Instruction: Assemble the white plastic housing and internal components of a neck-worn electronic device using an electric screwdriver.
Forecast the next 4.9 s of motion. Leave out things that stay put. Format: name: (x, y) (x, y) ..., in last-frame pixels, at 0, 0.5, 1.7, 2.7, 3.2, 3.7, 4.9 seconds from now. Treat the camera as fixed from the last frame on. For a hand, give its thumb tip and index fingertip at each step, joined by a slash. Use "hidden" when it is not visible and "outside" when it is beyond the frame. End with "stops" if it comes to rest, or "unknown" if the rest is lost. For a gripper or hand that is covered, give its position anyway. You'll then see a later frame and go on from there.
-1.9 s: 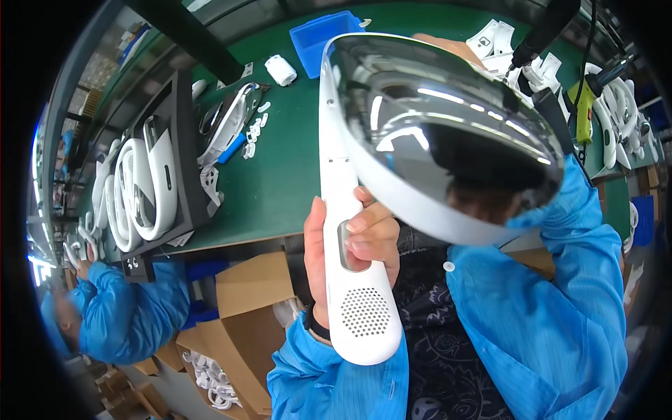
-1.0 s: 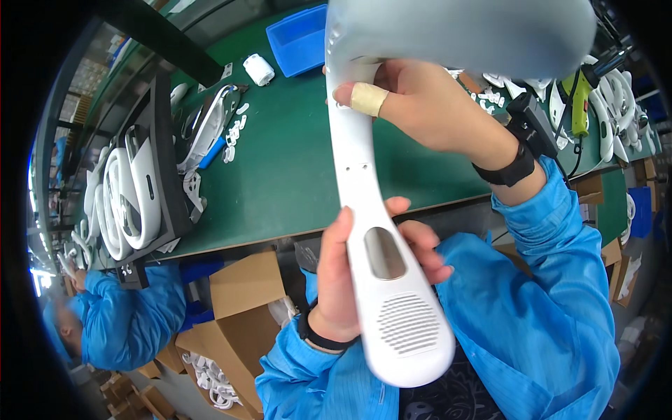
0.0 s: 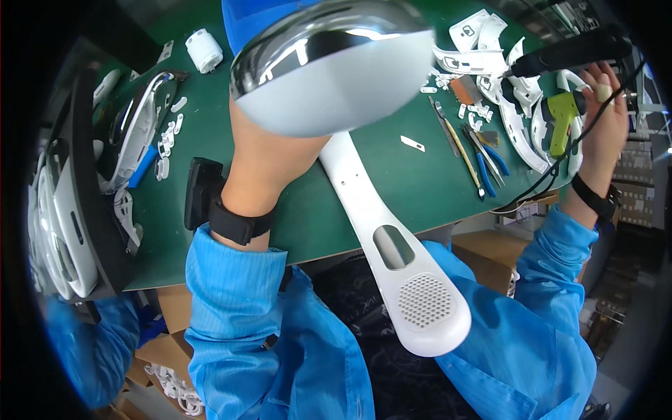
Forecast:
white U-shaped neck fan: (346, 173) (338, 164) (322, 172) (331, 174) (331, 170) (312, 131) (352, 165)
black electric screwdriver: (567, 52) (541, 55) (403, 139) (414, 133) outside (572, 12) (532, 94)
left hand: (346, 74)/(329, 59) (351, 63)/(335, 43) (342, 57)/(331, 27) (349, 52)/(336, 37) (362, 83)/(347, 56) (291, 34)/(263, 10) (369, 52)/(347, 32)

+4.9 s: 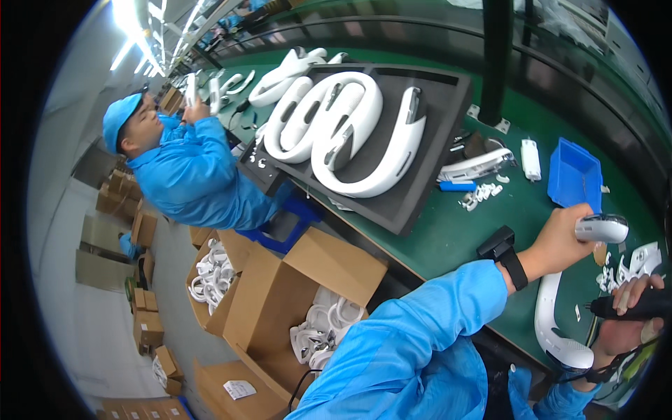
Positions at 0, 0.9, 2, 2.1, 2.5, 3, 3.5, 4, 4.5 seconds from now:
white U-shaped neck fan: (548, 294) (545, 284) (542, 280) (545, 281) (548, 282) (547, 281) (545, 281) (550, 320) (545, 306)
black electric screwdriver: (635, 304) (612, 303) (617, 301) (623, 301) (658, 284) hidden hidden hidden hidden
left hand: (593, 242)/(592, 224) (586, 235)/(590, 216) (582, 232)/(581, 215) (584, 232)/(585, 215) (583, 238)/(587, 214) (585, 232)/(585, 220) (582, 237)/(586, 213) (591, 250)/(586, 183) (539, 388)/(568, 332)

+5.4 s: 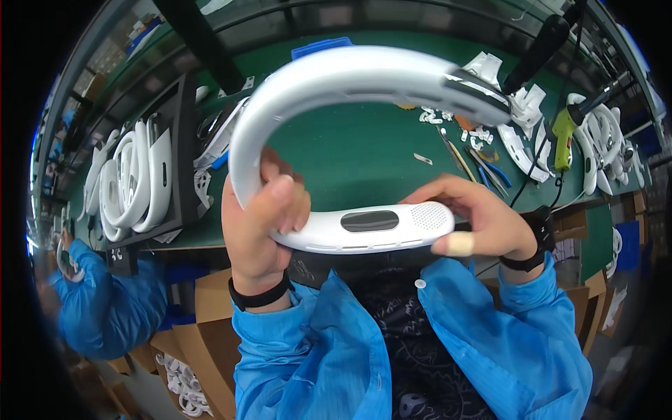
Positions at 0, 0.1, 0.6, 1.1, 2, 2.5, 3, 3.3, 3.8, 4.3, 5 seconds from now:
white U-shaped neck fan: (252, 147) (281, 157) (324, 158) (300, 138) (296, 132) (315, 147) (316, 142) (320, 138) (328, 126) (331, 117) (311, 120)
curved white housing cover: hidden hidden hidden hidden hidden (357, 170) (393, 166) (396, 165) (404, 155) (407, 141) (394, 131)
left hand: (280, 182)/(277, 169) (315, 205)/(313, 153) (346, 169)/(333, 162) (312, 144)/(308, 138) (307, 157)/(322, 138) (254, 122)/(310, 107) (422, 208)/(379, 112) (416, 214)/(380, 117) (416, 198)/(371, 99) (428, 182)/(376, 91) (426, 161)/(375, 98)
right hand: (437, 249)/(411, 196) (416, 252)/(396, 199) (391, 209)/(381, 182) (389, 184)/(377, 160) (419, 230)/(396, 205) (398, 226)/(412, 163) (419, 221)/(432, 169) (422, 224)/(434, 168) (427, 217)/(438, 160) (432, 208)/(444, 140) (444, 193)/(449, 172)

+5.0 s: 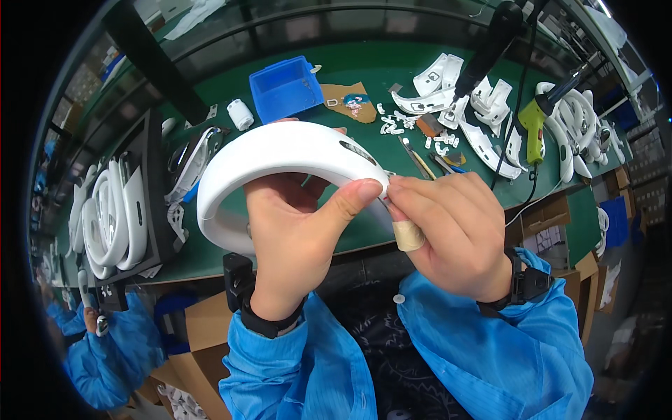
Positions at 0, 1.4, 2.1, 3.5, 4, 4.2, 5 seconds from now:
white U-shaped neck fan: (257, 155) (262, 135) (212, 172) (317, 224) (335, 227) (334, 223) (332, 247)
curved white housing cover: (341, 155) (335, 140) (285, 174) (348, 198) (356, 195) (359, 193) (357, 207)
left hand: (375, 184)/(319, 123) (364, 164)/(325, 123) (257, 195)/(237, 136) (321, 213)/(301, 191) (297, 202)/(302, 200) (296, 200)/(305, 199) (301, 237)/(290, 205)
right hand: (402, 210)/(403, 190) (410, 169)/(411, 164) (368, 118)/(370, 117) (399, 218)/(385, 157) (399, 235)/(384, 158) (401, 236)/(387, 156) (398, 234)/(370, 180)

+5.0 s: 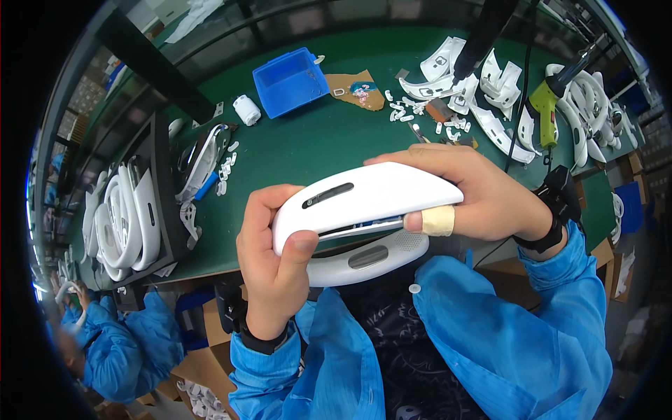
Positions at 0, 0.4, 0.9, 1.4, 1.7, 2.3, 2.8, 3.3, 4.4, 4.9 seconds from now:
white U-shaped neck fan: (341, 239) (335, 222) (310, 210) (314, 228) (332, 245) (303, 227) (275, 229) (319, 222) (286, 189) (293, 192)
curved white housing cover: (365, 197) (349, 178) (205, 182) (203, 188) (194, 187) (183, 175) (181, 157) (227, 65) (379, 166) (377, 161)
left hand: (309, 231)/(298, 198) (278, 236)/(284, 187) (181, 220)/(248, 186) (182, 220)/(257, 209) (170, 224)/(246, 220) (145, 238)/(239, 219) (146, 218)/(236, 187) (148, 241)/(241, 134) (346, 245)/(363, 221) (362, 249)/(368, 225)
right hand: (408, 224)/(379, 169) (405, 225)/(374, 150) (396, 212)/(370, 165) (414, 194)/(374, 154) (448, 208)/(385, 144) (404, 171)/(355, 118) (297, 239)/(276, 199) (380, 194)/(360, 160) (414, 190)/(406, 188) (419, 189)/(419, 176)

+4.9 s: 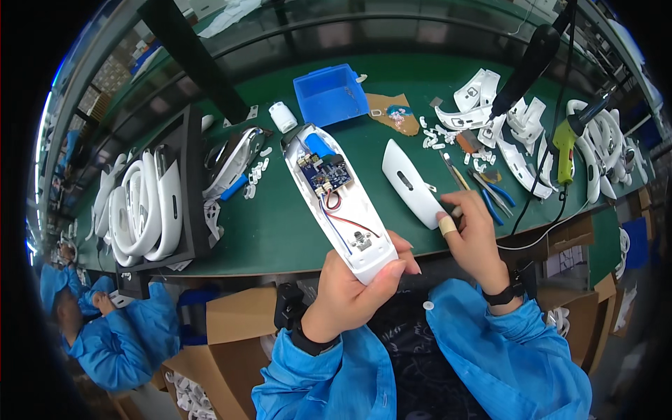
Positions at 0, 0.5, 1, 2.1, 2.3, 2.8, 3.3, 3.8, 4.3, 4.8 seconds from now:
white U-shaped neck fan: (338, 205) (368, 211) (363, 222) (350, 232) (335, 229) (314, 202) (313, 205) (301, 210) (302, 211) (311, 207)
curved white housing cover: (411, 184) (414, 178) (414, 178) (412, 181) (424, 179) (415, 173) (410, 193) (406, 193) (399, 200) (417, 189)
left hand: (399, 266)/(406, 245) (415, 284)/(420, 262) (410, 318)/(407, 261) (401, 271)/(376, 189) (388, 270)/(355, 183) (392, 214)/(340, 163) (398, 230)/(345, 172) (396, 220)/(324, 172) (380, 209)/(345, 179) (379, 215)/(330, 172)
right hand: (446, 214)/(448, 202) (410, 230)/(395, 238) (415, 259)/(408, 256) (429, 219)/(434, 187) (438, 212)/(442, 170) (494, 204)/(437, 191) (457, 216)/(422, 238) (467, 210)/(421, 226) (476, 211)/(420, 211) (481, 204)/(431, 214)

